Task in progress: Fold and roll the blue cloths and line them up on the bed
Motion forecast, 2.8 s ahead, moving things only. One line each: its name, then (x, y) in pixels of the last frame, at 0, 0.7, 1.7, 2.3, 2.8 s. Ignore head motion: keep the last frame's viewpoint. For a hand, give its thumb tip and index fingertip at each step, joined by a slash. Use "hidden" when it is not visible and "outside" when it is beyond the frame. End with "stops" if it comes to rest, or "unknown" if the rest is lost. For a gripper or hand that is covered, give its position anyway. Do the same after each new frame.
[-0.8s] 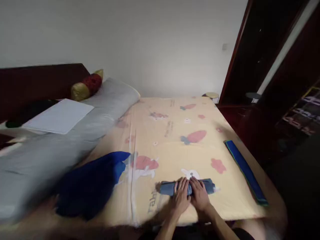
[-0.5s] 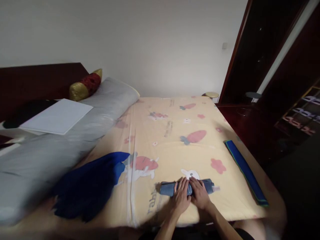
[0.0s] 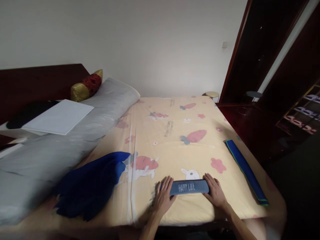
light blue HAPPY LIFE towel: (189, 187) (188, 184) (212, 206) (245, 160) (238, 166)
left hand: (175, 194)/(173, 178) (168, 190)/(171, 177) (195, 214)/(197, 203) (195, 214)/(198, 206) (194, 213)/(198, 206)
right hand: (204, 192)/(204, 176) (207, 186)/(205, 176) (217, 205)/(219, 193) (252, 146)/(260, 144) (252, 191)/(248, 184)

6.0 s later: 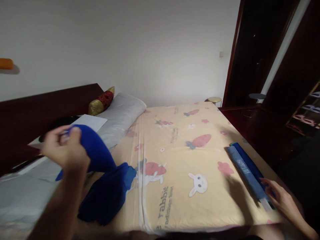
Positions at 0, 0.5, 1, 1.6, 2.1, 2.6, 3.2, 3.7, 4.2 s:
royal blue cloth: (91, 151) (219, 220) (203, 218) (202, 216) (208, 212) (210, 219) (207, 186) (199, 181) (204, 193)
left hand: (79, 130)/(69, 126) (194, 201)/(199, 200) (192, 216)/(197, 213) (204, 213)/(205, 204) (199, 194)/(197, 199) (182, 208)/(187, 202) (164, 177)/(164, 177) (124, 180)/(123, 180) (129, 184)/(129, 180)
right hand: (265, 189)/(260, 180) (213, 200)/(203, 187) (206, 214)/(206, 210) (210, 204)/(208, 199) (216, 192)/(217, 191) (234, 212)/(232, 207) (251, 188)/(248, 184) (276, 180)/(274, 173) (295, 181)/(297, 173)

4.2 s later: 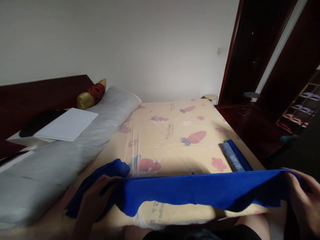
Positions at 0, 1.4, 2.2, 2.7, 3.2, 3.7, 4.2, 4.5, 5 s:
royal blue cloth: (198, 189) (182, 168) (182, 178) (180, 180) (181, 181) (181, 180) (181, 180) (182, 179) (183, 175)
left hand: (121, 181)/(121, 178) (127, 191)/(131, 190) (120, 208)/(125, 207) (129, 197)/(131, 198) (178, 186)/(176, 176) (161, 185)/(158, 175) (155, 187)/(151, 178) (161, 183)/(159, 175) (160, 165)/(158, 159)
right hand: (284, 176)/(285, 168) (235, 179)/(233, 180) (244, 197)/(243, 199) (235, 186)/(234, 190) (194, 182)/(194, 173) (206, 181)/(207, 172) (214, 180)/(217, 171) (203, 180)/(204, 170) (203, 160)/(204, 153)

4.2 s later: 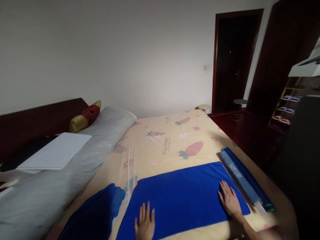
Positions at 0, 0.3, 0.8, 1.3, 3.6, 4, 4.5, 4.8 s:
royal blue cloth: (182, 199) (183, 198) (184, 193) (183, 192) (182, 187) (179, 172) (183, 189) (184, 192)
left hand: (155, 211)/(150, 202) (161, 206)/(158, 196) (160, 184)/(156, 177) (149, 182)/(143, 177) (171, 159)/(171, 161) (146, 160)/(147, 160) (135, 179)/(134, 173) (150, 162)/(149, 163)
right hand: (217, 194)/(219, 183) (206, 196)/(206, 184) (204, 173)/(204, 165) (209, 167)/(212, 162) (202, 198)/(199, 197) (218, 158)/(218, 153) (219, 153)/(217, 149) (209, 147)/(209, 150)

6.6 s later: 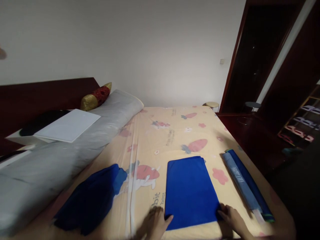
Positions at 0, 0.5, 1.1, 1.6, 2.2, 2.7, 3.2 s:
royal blue cloth: (190, 191) (189, 195) (188, 194) (188, 189) (187, 182) (186, 178) (186, 176)
left hand: (170, 216)/(164, 211) (161, 231)/(160, 224) (177, 202)/(176, 189) (184, 189)/(188, 178) (172, 166)/(173, 161) (167, 163)/(168, 164) (165, 164)/(167, 162)
right hand: (220, 210)/(223, 214) (222, 222)/(224, 223) (201, 200)/(202, 187) (189, 192)/(185, 182) (201, 166)/(200, 161) (203, 161)/(203, 161) (201, 160)/(200, 159)

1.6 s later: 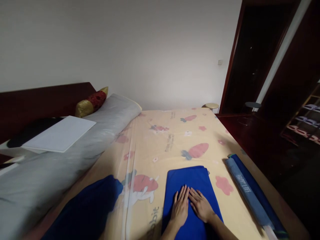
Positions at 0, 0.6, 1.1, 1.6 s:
royal blue cloth: (190, 201) (190, 193) (188, 187) (187, 186)
left hand: (186, 201)/(190, 188) (172, 174)/(174, 169) (167, 171)/(168, 172) (165, 173)/(167, 170)
right hand: (191, 205)/(186, 193) (204, 173)/(202, 167) (205, 167)/(205, 167) (203, 166)/(202, 165)

